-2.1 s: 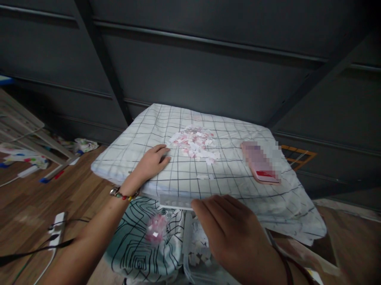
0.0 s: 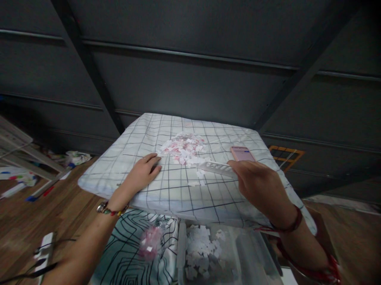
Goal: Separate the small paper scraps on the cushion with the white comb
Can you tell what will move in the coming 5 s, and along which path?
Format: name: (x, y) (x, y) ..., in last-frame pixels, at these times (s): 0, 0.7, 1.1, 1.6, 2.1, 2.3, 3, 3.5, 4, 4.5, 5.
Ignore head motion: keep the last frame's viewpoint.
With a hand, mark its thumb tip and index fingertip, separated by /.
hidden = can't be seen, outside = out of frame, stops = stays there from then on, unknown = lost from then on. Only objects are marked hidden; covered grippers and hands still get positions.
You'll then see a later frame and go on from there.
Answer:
white comb: (218, 168) (228, 169) (228, 167) (228, 167) (224, 167) (224, 171) (221, 165) (220, 163) (221, 164) (221, 167) (219, 168)
right hand: (242, 170)/(229, 167) (252, 170)/(241, 167) (252, 169)/(241, 166) (250, 169)/(242, 167) (247, 170)/(235, 165) (246, 172)/(234, 168) (246, 170)/(233, 164) (243, 168)/(232, 163) (244, 169)/(232, 164) (246, 171)/(233, 167) (244, 173)/(230, 168)

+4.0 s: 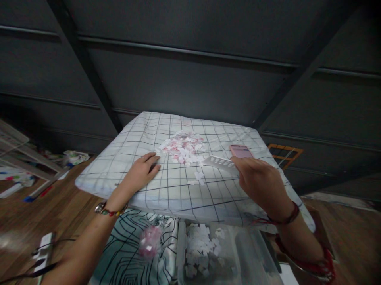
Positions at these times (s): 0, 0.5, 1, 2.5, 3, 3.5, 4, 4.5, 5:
white comb: (220, 163) (221, 166) (218, 167) (214, 166) (212, 165) (213, 162) (210, 160) (212, 167) (206, 164)
right hand: (244, 167)/(232, 162) (246, 170)/(233, 166) (244, 171)/(230, 167) (239, 169)/(226, 167) (237, 166)/(223, 163) (233, 163)/(221, 162) (232, 160)/(220, 158) (235, 166)/(222, 165) (233, 164)/(218, 164)

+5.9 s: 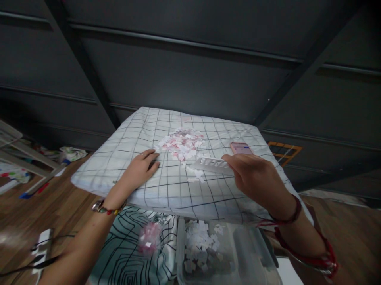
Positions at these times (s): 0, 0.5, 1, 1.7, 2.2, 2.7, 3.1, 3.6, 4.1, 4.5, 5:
white comb: (211, 165) (207, 164) (202, 169) (200, 174) (217, 178) (232, 189) (231, 184) (223, 181) (220, 174) (220, 173) (222, 161)
small cluster of white paper scraps: (198, 176) (198, 176) (198, 176) (199, 181) (202, 184) (207, 190) stops
right hand: (235, 164)/(222, 161) (231, 163)/(219, 163) (229, 169)/(215, 170) (225, 169)/(212, 171) (252, 178)/(235, 177) (276, 193)/(256, 192) (275, 188)/(256, 187) (261, 186)/(241, 186) (250, 175)/(234, 173) (249, 175)/(235, 172) (247, 164)/(235, 161)

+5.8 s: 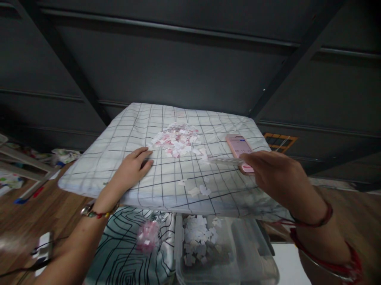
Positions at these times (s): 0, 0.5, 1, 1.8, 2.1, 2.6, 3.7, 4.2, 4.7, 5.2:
white comb: (225, 161) (231, 161) (225, 157) (222, 169) (215, 167) (224, 176) (207, 182) (215, 192) (233, 215) (229, 190)
small cluster of white paper scraps: (197, 188) (197, 188) (197, 188) (197, 188) (197, 188) (197, 188) (197, 190) (202, 200) (201, 230) hidden
right hand: (256, 163)/(241, 162) (262, 163)/(247, 160) (254, 161)/(240, 157) (253, 170)/(238, 166) (240, 163)/(225, 162) (263, 178)/(244, 179) (234, 170)/(222, 174) (247, 181)/(230, 187) (278, 210)/(253, 211) (272, 194)/(252, 191)

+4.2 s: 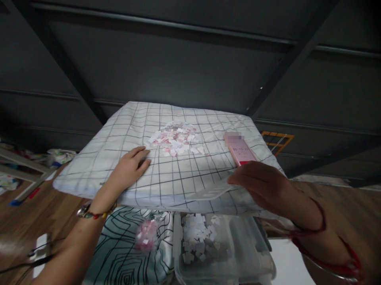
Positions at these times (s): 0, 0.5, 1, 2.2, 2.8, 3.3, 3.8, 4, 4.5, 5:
white comb: (213, 191) (231, 214) (227, 189) (225, 159) (228, 155) (237, 191) (240, 205) (239, 191) (244, 207) (229, 161)
small cluster of white paper scraps: (199, 199) (199, 229) hidden hidden hidden hidden hidden hidden hidden hidden
left hand: (150, 160)/(150, 152) (150, 160)/(150, 153) (150, 160)/(150, 153) (165, 176)/(168, 163) stops
right hand: (245, 179)/(228, 185) (275, 208)/(251, 210) (269, 192)/(250, 190) (253, 162)/(238, 157) (255, 158)/(241, 154) (293, 201)/(265, 192) (294, 205)/(265, 202) (289, 199)/(261, 194) (294, 206)/(269, 202) (254, 167)/(242, 162)

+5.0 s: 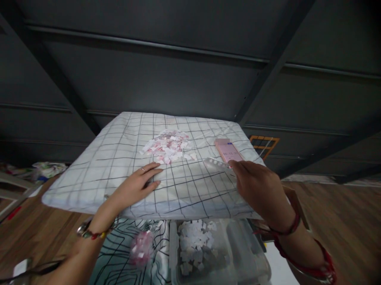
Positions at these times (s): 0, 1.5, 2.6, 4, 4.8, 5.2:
white comb: (218, 165) (212, 160) (225, 167) (214, 159) (227, 166) (226, 164)
right hand: (240, 170)/(230, 166) (234, 161)/(224, 160) (248, 170)/(237, 166) (237, 162)/(226, 158) (247, 165)/(236, 160) (245, 163)/(236, 159)

